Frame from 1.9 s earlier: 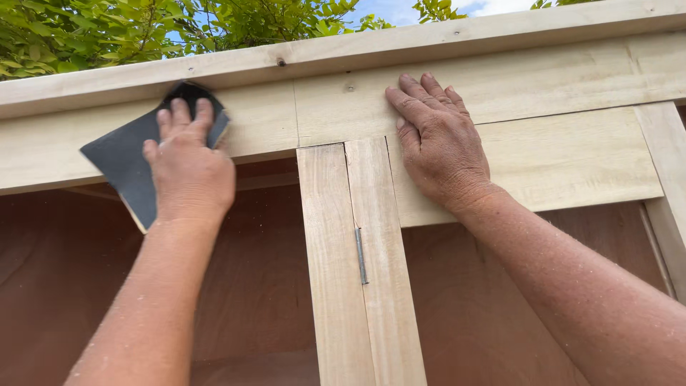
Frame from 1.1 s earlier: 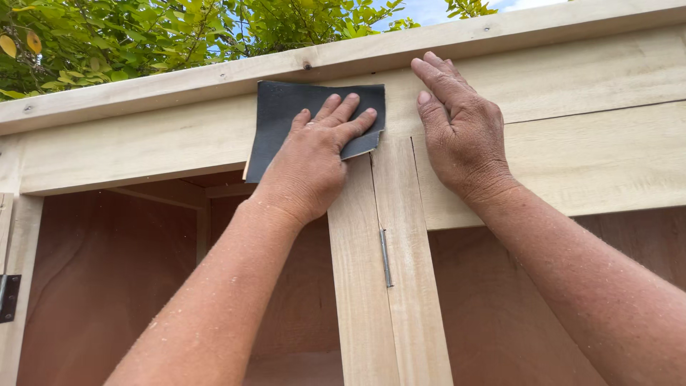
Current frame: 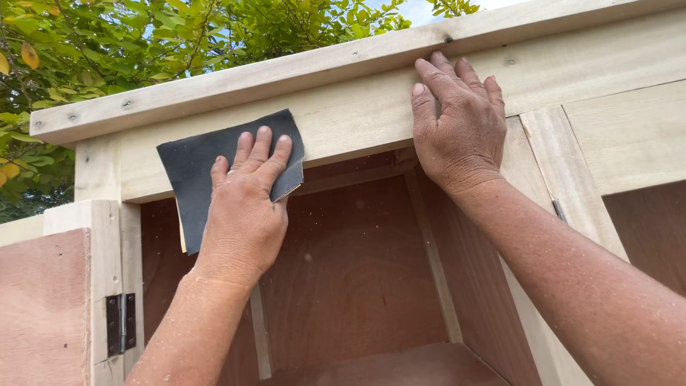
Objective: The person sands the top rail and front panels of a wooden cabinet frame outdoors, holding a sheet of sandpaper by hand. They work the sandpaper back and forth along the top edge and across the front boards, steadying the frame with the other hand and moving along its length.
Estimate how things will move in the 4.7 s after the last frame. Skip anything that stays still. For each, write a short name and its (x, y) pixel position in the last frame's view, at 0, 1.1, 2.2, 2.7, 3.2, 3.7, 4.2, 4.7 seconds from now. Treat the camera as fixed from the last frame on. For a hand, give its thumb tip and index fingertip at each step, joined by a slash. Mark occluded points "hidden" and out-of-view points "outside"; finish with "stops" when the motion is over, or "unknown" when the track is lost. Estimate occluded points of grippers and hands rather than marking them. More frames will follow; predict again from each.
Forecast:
dark gray sandpaper sheet: (225, 174) (37, 227) (267, 83) (115, 106) (204, 126) (205, 108) (182, 107) (221, 96)
left hand: (269, 185)/(277, 135) (103, 208)/(97, 169) (314, 102)/(304, 46) (189, 93)/(150, 46) (259, 148)/(267, 93) (241, 145)/(272, 104) (204, 143)/(250, 109) (230, 131)/(278, 104)
right hand: (420, 88)/(421, 64) (341, 128)/(343, 80) (366, 92)/(378, 41) (370, 89)/(380, 51) (372, 87)/(377, 49) (385, 82)/(387, 50) (396, 80)/(398, 49) (400, 79)/(400, 54)

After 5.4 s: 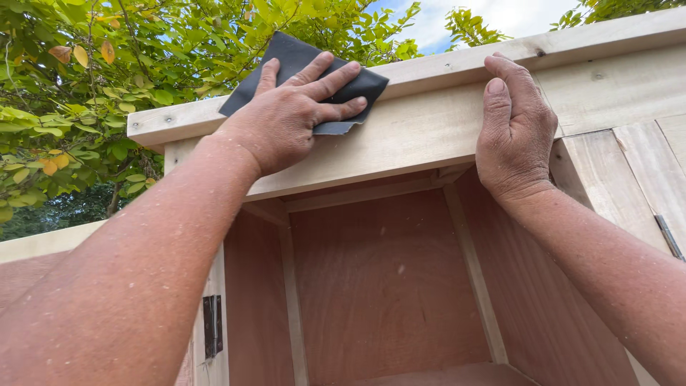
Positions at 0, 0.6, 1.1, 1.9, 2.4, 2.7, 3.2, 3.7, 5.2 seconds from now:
dark gray sandpaper sheet: (303, 86) (81, 145) (361, 96) (281, 101) (326, 93) (386, 84) (354, 92) (298, 98) outside
left hand: (308, 126)/(362, 107) (115, 159)/(118, 128) (398, 106)/(405, 48) (296, 133)/(323, 119) (347, 122)/(370, 109) (411, 112)/(428, 105) (387, 118)/(405, 106) (315, 124)/(339, 114) outside
right hand: (497, 79)/(489, 60) (491, 83)/(482, 65) (498, 81)/(484, 67) (484, 92)/(475, 75) (489, 92)/(480, 72) (510, 85)/(495, 67) (615, 57)/(606, 34) (620, 60)/(614, 36) outside

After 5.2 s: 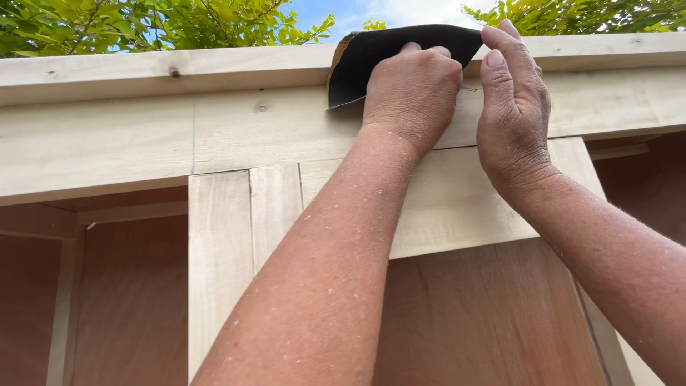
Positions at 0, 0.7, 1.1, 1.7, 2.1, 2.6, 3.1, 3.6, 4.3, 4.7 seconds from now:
dark gray sandpaper sheet: (399, 59) (463, 54) (344, 57) (73, 71) outside (21, 81) (276, 72) (486, 62) (530, 49) (366, 55)
left hand: (435, 82)/(436, 88) (516, 80)/(510, 71) (394, 85)/(385, 74) (153, 92)/(147, 86) (6, 100)/(5, 103) (126, 103)/(114, 104) (338, 87)/(327, 76) (535, 72)/(525, 69) (589, 65)/(583, 63) (427, 76)/(422, 63)
right hand: (496, 55)/(481, 33) (531, 47)/(506, 36) (376, 57)/(369, 43) (27, 80)/(52, 60) outside outside (306, 72)/(299, 55) (562, 51)/(532, 46) (611, 30)/(570, 38) (407, 46)/(386, 39)

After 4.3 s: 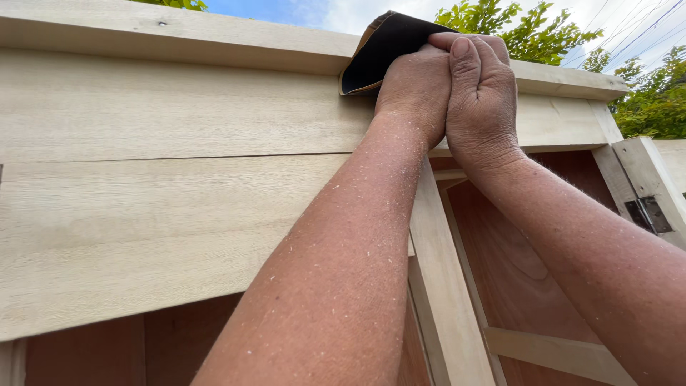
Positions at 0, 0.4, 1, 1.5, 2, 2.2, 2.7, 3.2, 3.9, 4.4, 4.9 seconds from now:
dark gray sandpaper sheet: (401, 51) (198, 20) outside hidden hidden outside outside outside outside outside outside
left hand: (455, 78)/(451, 76) (292, 65)/(287, 49) outside unknown
right hand: (465, 38)/(435, 45) outside unknown

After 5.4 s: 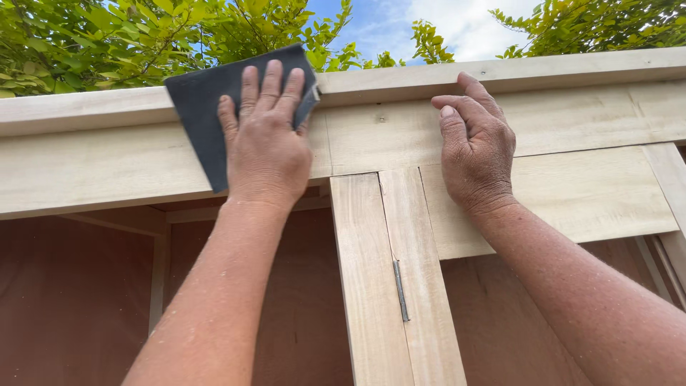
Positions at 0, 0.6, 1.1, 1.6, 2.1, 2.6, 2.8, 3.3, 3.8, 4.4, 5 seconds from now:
dark gray sandpaper sheet: (241, 110) (150, 117) (217, 102) (226, 110) outside (321, 97) (466, 81) (320, 94) (381, 82) (336, 89) (460, 90)
left hand: (297, 115)/(293, 70) (224, 103)/(211, 64) (257, 106)/(263, 63) (268, 118)/(260, 65) (11, 79)/outside (370, 97)/(359, 47) (512, 84)/(502, 37) (386, 81)/(370, 44) (439, 76)/(435, 33) (409, 72)/(388, 40) (508, 97)/(516, 48)
right hand: (450, 110)/(436, 106) (435, 103)/(439, 74) (369, 109)/(377, 83) (401, 108)/(400, 92) (390, 110)/(385, 97) (550, 100)/(529, 83) (625, 106)/(602, 91) (612, 111)/(595, 98) (620, 111)/(601, 102) (620, 109)/(599, 103) (607, 111)/(591, 99)

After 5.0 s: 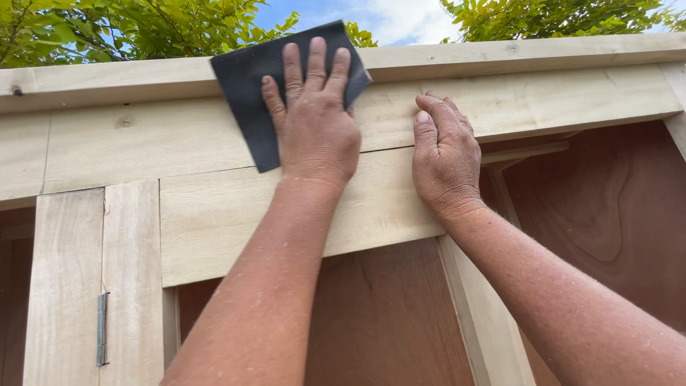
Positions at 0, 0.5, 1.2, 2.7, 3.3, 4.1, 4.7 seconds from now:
dark gray sandpaper sheet: (289, 90) (320, 87) (386, 82) (54, 185) (55, 191) (260, 144) (202, 153)
left hand: (338, 98)/(341, 47) (360, 100)/(357, 37) (422, 104)/(438, 52) (141, 164)/(125, 129) (134, 178)/(97, 127) (306, 159)/(306, 107) (259, 163)/(258, 107)
right hand: (425, 112)/(419, 100) (444, 125)/(433, 97) (492, 119)/(485, 93) (434, 111)/(445, 88) (439, 116)/(449, 91) (437, 115)/(455, 88) (431, 119)/(455, 89)

